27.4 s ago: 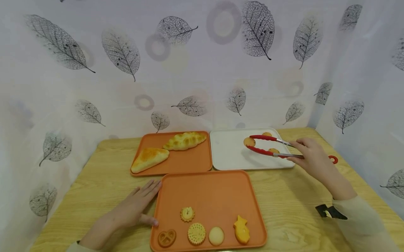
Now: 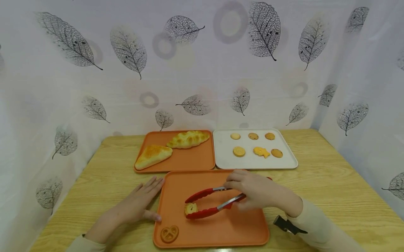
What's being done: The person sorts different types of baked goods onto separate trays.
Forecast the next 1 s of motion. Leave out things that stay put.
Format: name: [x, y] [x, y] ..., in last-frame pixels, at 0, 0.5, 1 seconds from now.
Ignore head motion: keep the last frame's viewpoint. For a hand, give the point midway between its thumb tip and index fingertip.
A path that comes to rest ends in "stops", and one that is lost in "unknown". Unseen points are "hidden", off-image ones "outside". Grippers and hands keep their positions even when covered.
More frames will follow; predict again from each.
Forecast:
red-tipped metal tongs: [227, 197] [241, 173] [250, 152]
small scalloped cookie: [191, 209] [202, 178] [215, 152]
right hand: [230, 195] [243, 174] [252, 154]

